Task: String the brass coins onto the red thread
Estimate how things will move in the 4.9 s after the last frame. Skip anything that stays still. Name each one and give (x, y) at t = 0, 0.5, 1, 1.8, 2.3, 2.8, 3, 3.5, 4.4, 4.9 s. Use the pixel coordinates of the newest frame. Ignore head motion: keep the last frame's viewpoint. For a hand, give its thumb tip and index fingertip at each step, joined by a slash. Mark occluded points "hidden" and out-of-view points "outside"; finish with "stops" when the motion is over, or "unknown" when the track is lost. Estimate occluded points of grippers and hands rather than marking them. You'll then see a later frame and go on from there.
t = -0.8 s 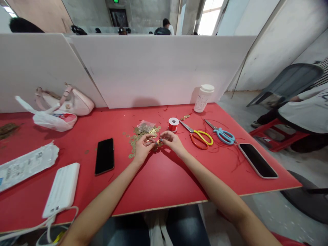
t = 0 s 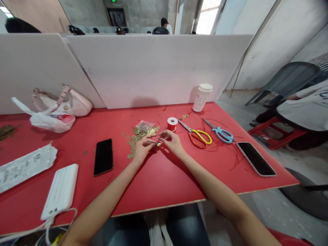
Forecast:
left hand: (158, 143)/(156, 143) (157, 141)/(155, 142) (158, 143)/(156, 144) (152, 138)/(150, 139) (156, 140)/(153, 140) (159, 144)/(156, 140) (159, 143)/(157, 139) (161, 144)/(160, 142) (162, 145)/(159, 144) (160, 144)/(157, 142)
right hand: (161, 139)/(161, 137) (161, 137)/(162, 136) (163, 134)/(162, 135) (154, 146)/(155, 142) (160, 140)/(157, 139) (160, 139)/(160, 140) (161, 139)/(160, 139) (161, 137)/(161, 137) (159, 141)/(157, 140) (163, 135)/(164, 135)

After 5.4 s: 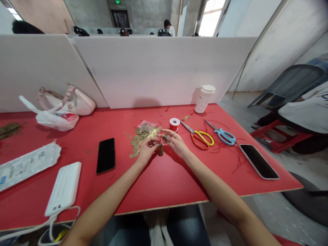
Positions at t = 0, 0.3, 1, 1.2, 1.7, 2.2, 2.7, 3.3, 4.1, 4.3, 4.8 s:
brass coins strung on red thread: (160, 150) (161, 151) (162, 152) (161, 151) (161, 152) (162, 153) (163, 156) stops
left hand: (162, 144)/(158, 142) (162, 144)/(159, 143) (165, 147)/(161, 145) (164, 146)/(160, 144) (164, 146)/(158, 145) (164, 146)/(160, 144) (167, 150)/(163, 148) (167, 152)/(164, 148) (168, 152)/(164, 149) (167, 152)/(163, 148) (167, 151)/(164, 145)
right hand: (166, 136)/(161, 131) (166, 137)/(164, 135) (165, 134)/(166, 136) (161, 141)/(161, 141) (164, 136)/(164, 134) (167, 136)/(163, 135) (169, 136)/(165, 133) (168, 137)/(170, 131) (169, 139)/(169, 132) (168, 138)/(169, 132) (164, 142)/(165, 133)

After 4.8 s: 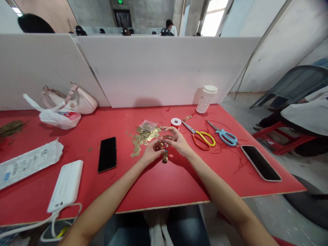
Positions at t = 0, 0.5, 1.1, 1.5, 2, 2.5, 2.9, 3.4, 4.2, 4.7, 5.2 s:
brass coins strung on red thread: (165, 157) (165, 158) (164, 152) (163, 150) (163, 150) (162, 147) (161, 146) stops
left hand: (168, 151)/(165, 145) (170, 153)/(163, 149) (165, 145)/(158, 147) (165, 145)/(159, 143) (164, 145)/(157, 141) (163, 144)/(161, 139) (164, 145)/(163, 138) (161, 142)/(162, 142) (158, 140)/(157, 139) (157, 139)/(155, 139) (162, 143)/(160, 135)
right hand: (165, 141)/(166, 132) (158, 154)/(162, 148) (163, 144)/(162, 145) (163, 142)/(164, 144) (164, 142)/(163, 143) stops

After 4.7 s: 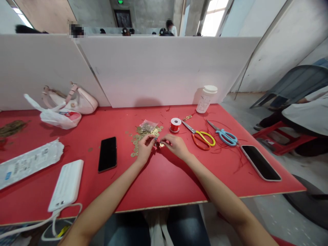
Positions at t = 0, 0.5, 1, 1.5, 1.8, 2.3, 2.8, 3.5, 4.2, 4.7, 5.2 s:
left hand: (157, 139)/(155, 139) (162, 143)/(160, 135) (160, 141)/(157, 140) (160, 141)/(155, 143) (158, 139)/(154, 141) (160, 141)/(159, 135) (160, 141)/(157, 135) (157, 140)/(154, 140) (158, 141)/(155, 141) (155, 139)/(154, 138) (155, 136)/(151, 138)

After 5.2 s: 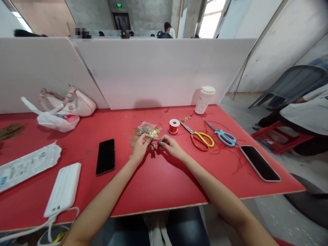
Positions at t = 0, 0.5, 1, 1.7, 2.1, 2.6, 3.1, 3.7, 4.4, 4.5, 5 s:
left hand: (154, 138)/(150, 139) (157, 145)/(159, 143) (155, 141)/(155, 145) (157, 142)/(155, 141) (155, 140)/(153, 138) (158, 145)/(158, 142) (156, 146)/(158, 145) (157, 145)/(156, 146) (157, 146)/(157, 147) stops

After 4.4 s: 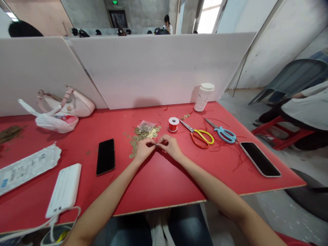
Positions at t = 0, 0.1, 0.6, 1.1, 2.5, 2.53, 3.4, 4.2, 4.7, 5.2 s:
left hand: (157, 144)/(157, 146) (158, 144)/(157, 146) (159, 143)/(156, 144) (157, 142)/(154, 143) stops
right hand: (157, 143)/(160, 145) (159, 141)/(158, 140) (160, 141)/(159, 141) (159, 142)/(158, 142) (158, 144)/(156, 143) (158, 143)/(156, 143) (158, 143)/(155, 143) (160, 139)/(158, 137) stops

